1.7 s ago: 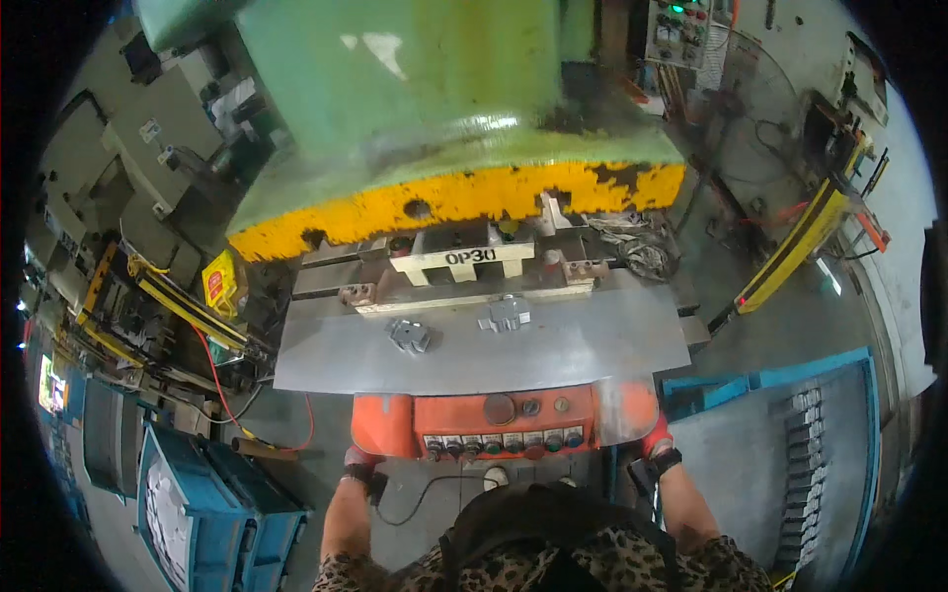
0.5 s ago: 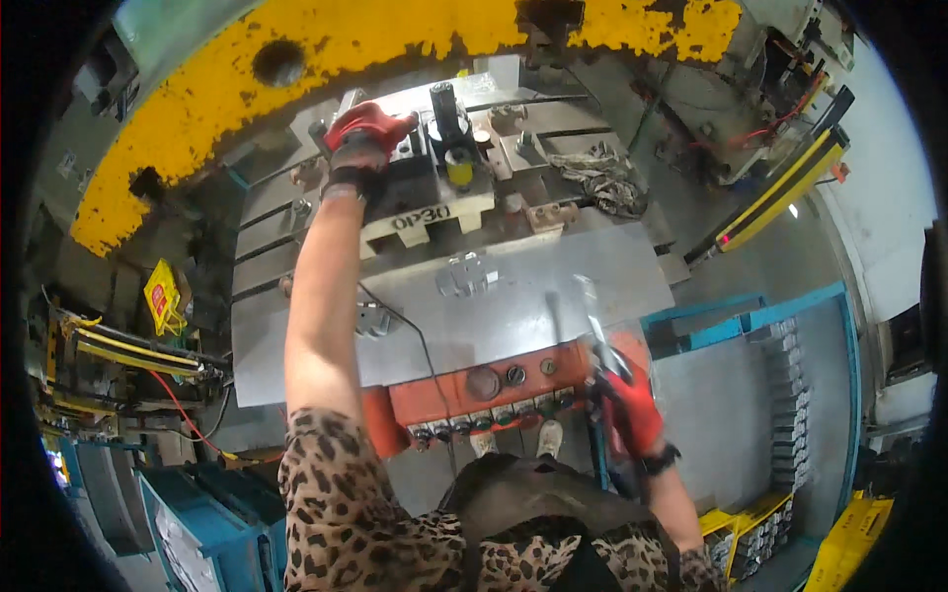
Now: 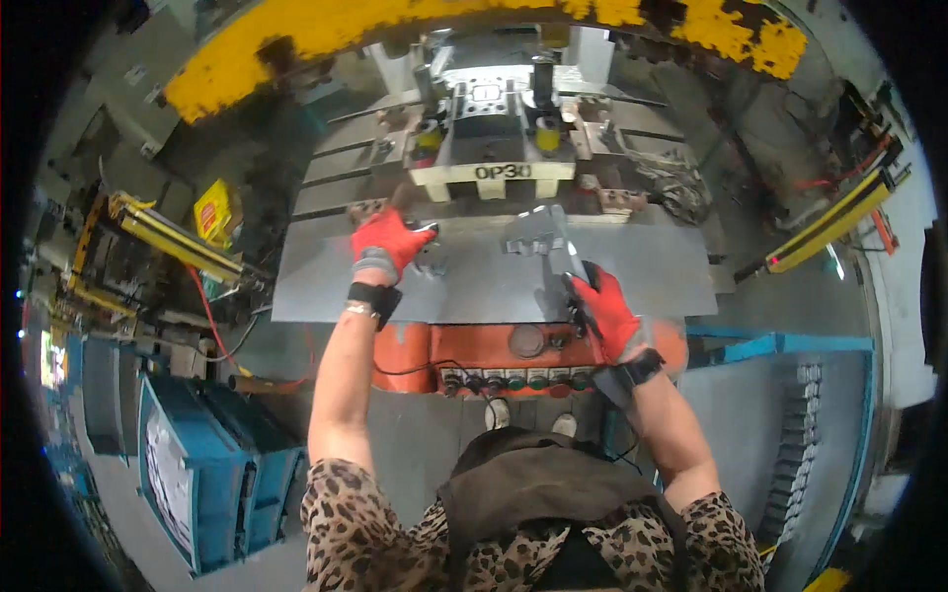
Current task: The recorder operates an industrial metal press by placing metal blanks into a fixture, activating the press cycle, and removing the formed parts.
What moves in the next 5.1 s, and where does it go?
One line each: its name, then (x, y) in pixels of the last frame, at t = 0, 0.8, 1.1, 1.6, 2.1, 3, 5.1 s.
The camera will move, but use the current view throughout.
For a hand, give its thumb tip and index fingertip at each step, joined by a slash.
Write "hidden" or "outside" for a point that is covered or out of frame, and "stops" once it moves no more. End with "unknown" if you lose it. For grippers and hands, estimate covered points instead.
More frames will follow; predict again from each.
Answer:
red-handled metal pliers: (575, 272) (514, 121) (505, 124) (492, 119) (711, 316) hidden (573, 272)
stamped metal bracket: (410, 231) (421, 248) (424, 249) (423, 259) stops
stamped metal bracket: (533, 228) (483, 95) (479, 99) (474, 102) (474, 102) (474, 102) (410, 224)
left hand: (430, 232)/(393, 211) (445, 260)/(412, 240) (447, 267)/(412, 234) (416, 261)/(377, 223) (324, 371)/(315, 367) (381, 369)/(382, 359) (436, 227)/(407, 210)
right hand: (567, 282)/(565, 271) (510, 118)/(510, 121) (484, 120)/(503, 124) (477, 139)/(502, 134) (692, 333)/(702, 315) (649, 356)/(649, 345) (569, 284)/(563, 279)

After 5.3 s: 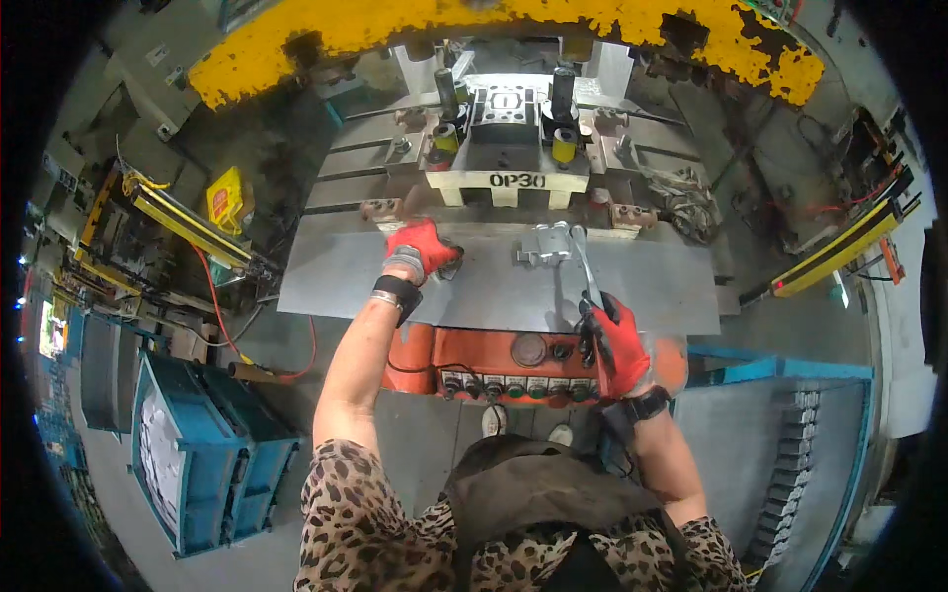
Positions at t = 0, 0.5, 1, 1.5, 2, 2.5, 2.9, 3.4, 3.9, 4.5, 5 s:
red-handled metal pliers: (591, 290) (593, 227) (551, 127) (527, 121) (705, 329) hidden hidden hidden (672, 407) (697, 400) (649, 344)
stamped metal bracket: (443, 256) (446, 259) (459, 246) (446, 253) (446, 253) (446, 253) (446, 253) (446, 253) (446, 253) (446, 253) hidden
stamped metal bracket: (550, 241) (545, 167) (527, 99) (504, 104) (504, 104) (504, 104) (504, 104) (504, 104) (504, 104) (491, 85) (451, 248)
left hand: (461, 254)/(433, 234) (461, 269)/(432, 228) (458, 241)/(449, 239) (376, 261)/(352, 242) (333, 352)/(331, 354) (404, 373)/(400, 356) (404, 376)/(397, 356) (382, 370)/(384, 368) (446, 166)/(425, 155) (511, 90)/(485, 87) (465, 252)/(442, 227)
right hand: (591, 307)/(587, 299) (588, 239)/(583, 231) (530, 129)/(535, 132) (509, 133)/(532, 143) (686, 349)/(697, 332) (653, 376)/(652, 368) (649, 371)/(648, 362) (653, 370)/(647, 362) (675, 404)/(672, 399) (692, 417)/(687, 414) (642, 370)/(643, 350)

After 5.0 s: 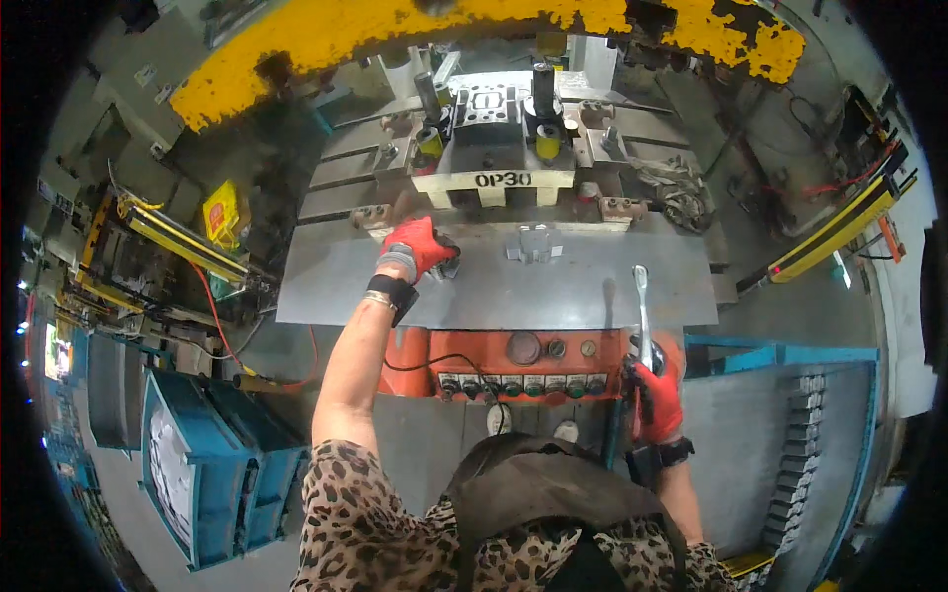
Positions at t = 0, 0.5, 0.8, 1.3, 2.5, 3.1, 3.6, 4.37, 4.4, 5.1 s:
red-handled metal pliers: (644, 337) (571, 285) (573, 280) (519, 125) (508, 119) (509, 111) (518, 124) (656, 246) (681, 277) hidden
stamped metal bracket: (533, 244) (541, 242) (542, 230) (492, 103) (483, 100) (486, 98) stops
left hand: (456, 254)/(431, 230) (462, 261)/(432, 221) (426, 269)/(392, 234) (345, 359)/(323, 346) (360, 361)/(340, 350) (361, 359)/(340, 347) (363, 351)/(343, 340) (349, 371)/(340, 364) (354, 375)/(346, 369) (392, 377)/(392, 366)
right hand: (638, 364)/(639, 344) (568, 290)/(563, 290) (567, 289)/(563, 289) (509, 127)/(516, 138) (491, 131)/(514, 145) (495, 115)/(512, 129) (493, 131)/(512, 144) (643, 269)/(645, 251) (668, 299)/(671, 282) (647, 375)/(648, 363)

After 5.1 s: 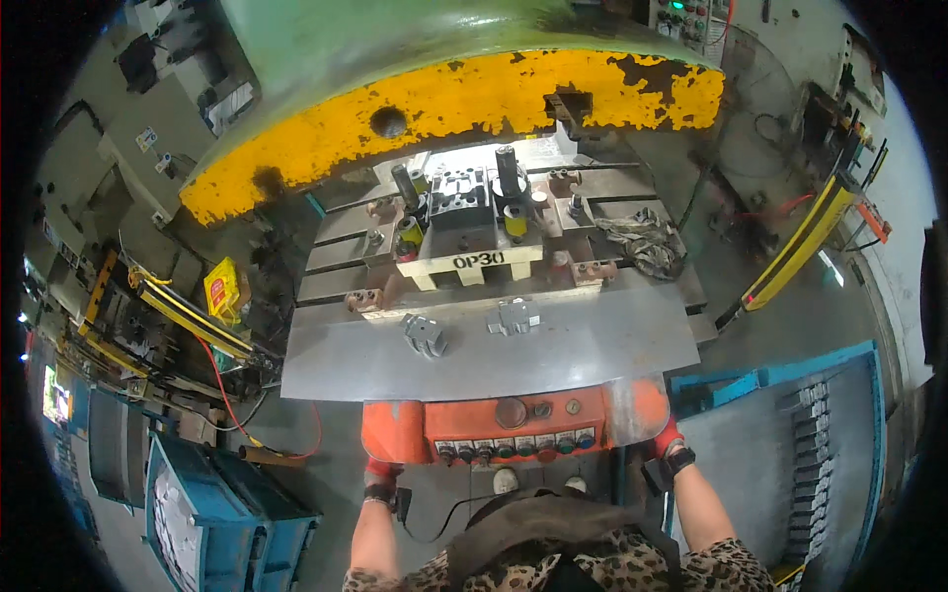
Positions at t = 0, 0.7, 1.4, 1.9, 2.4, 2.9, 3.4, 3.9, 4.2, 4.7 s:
red-handled metal pliers: hidden hidden (675, 424) (634, 398) (545, 346) (528, 304) (467, 207) (462, 204) (608, 329) hidden
stamped metal bracket: (456, 189) (456, 189) (456, 189) (463, 175) (421, 312) (418, 331) stops
stamped metal bracket: (514, 317) (514, 317) (514, 317) (514, 317) (506, 310) (478, 263) (441, 187) (451, 183) stops
left hand: (390, 448)/(389, 438) (385, 449)/(385, 439) (432, 220)/(403, 218) (478, 169)/(451, 169) (430, 319)/(406, 297) (437, 341)/(405, 305) (347, 407)/(326, 392) (340, 414)/(324, 403) (339, 433)/(339, 428) (404, 445)/(396, 428)
right hand: (637, 420)/(637, 408) (639, 413)/(636, 404) (668, 428)/(663, 429) (628, 413)/(624, 402) (542, 354)/(538, 356) (530, 319)/(524, 323) (459, 209)/(470, 215) (460, 233)/(485, 231) (608, 354)/(611, 339) (650, 416)/(652, 406)

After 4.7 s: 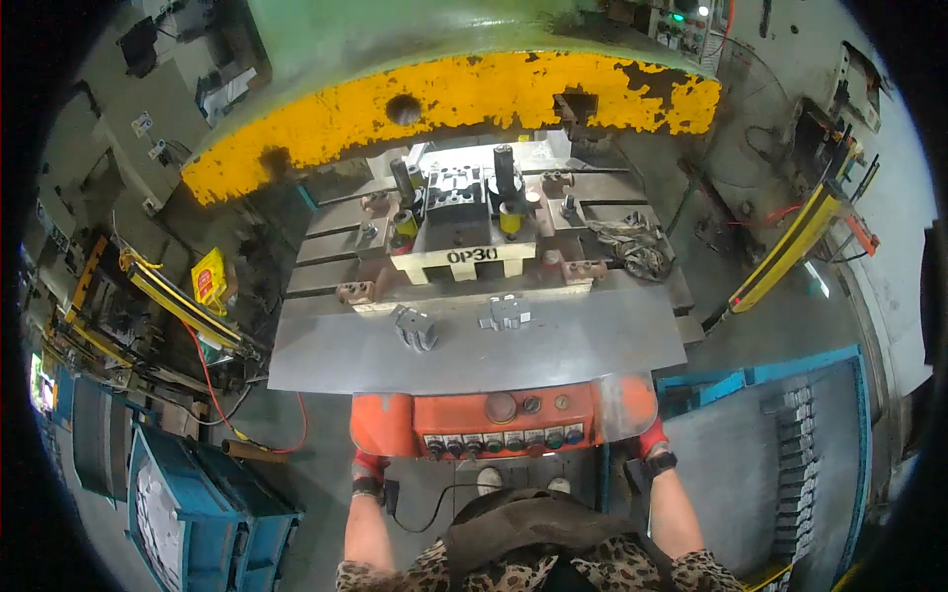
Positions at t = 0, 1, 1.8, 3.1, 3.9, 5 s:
red-handled metal pliers: hidden hidden (664, 439) (511, 274) (476, 204) (570, 307)
stamped metal bracket: (453, 185) hidden (452, 179) (406, 329) stops
stamped metal bracket: (505, 311) (505, 311) (505, 311) (473, 232) (446, 185) (448, 190)
left hand: (388, 446)/(379, 429) (374, 449)/(372, 437) (470, 178)/(445, 179) (427, 347)/(394, 300) (386, 358)/(346, 320) (329, 433)/(317, 423)
right hand: (631, 417)/(633, 408) (627, 411)/(626, 403) (652, 450)/(656, 446) (510, 280)/(506, 292) (459, 204)/(468, 216) (564, 329)/(570, 316)

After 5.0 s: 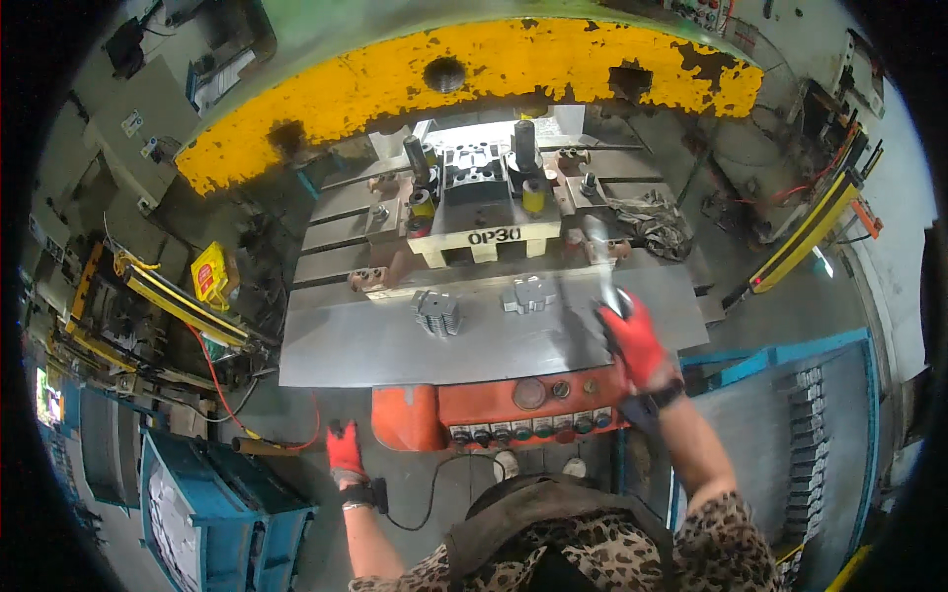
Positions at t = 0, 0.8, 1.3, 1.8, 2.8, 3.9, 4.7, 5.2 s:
red-handled metal pliers: (607, 287) hidden hidden (690, 397) (564, 327) (558, 264) (494, 186) (498, 182)
stamped metal bracket: (472, 163) (472, 163) (472, 163) (472, 163) (443, 255) (434, 311) stops
stamped metal bracket: (529, 295) (529, 295) (529, 295) (529, 295) (531, 293) (508, 214) (463, 164) (469, 164)
left hand: (354, 423)/(340, 413) (408, 442)/(399, 419) (411, 439)/(401, 417) (387, 291)/(373, 285) (460, 267)/(430, 233) (402, 350)/(371, 316) (346, 423)/(322, 410) (353, 427)/(332, 417)
right hand: (602, 311)/(606, 297) (645, 395)/(643, 387) (659, 384)/(650, 378) (684, 397)/(677, 397) (565, 331)/(562, 337) (561, 272)/(553, 280) (486, 186)/(488, 193) (485, 192)/(506, 198)

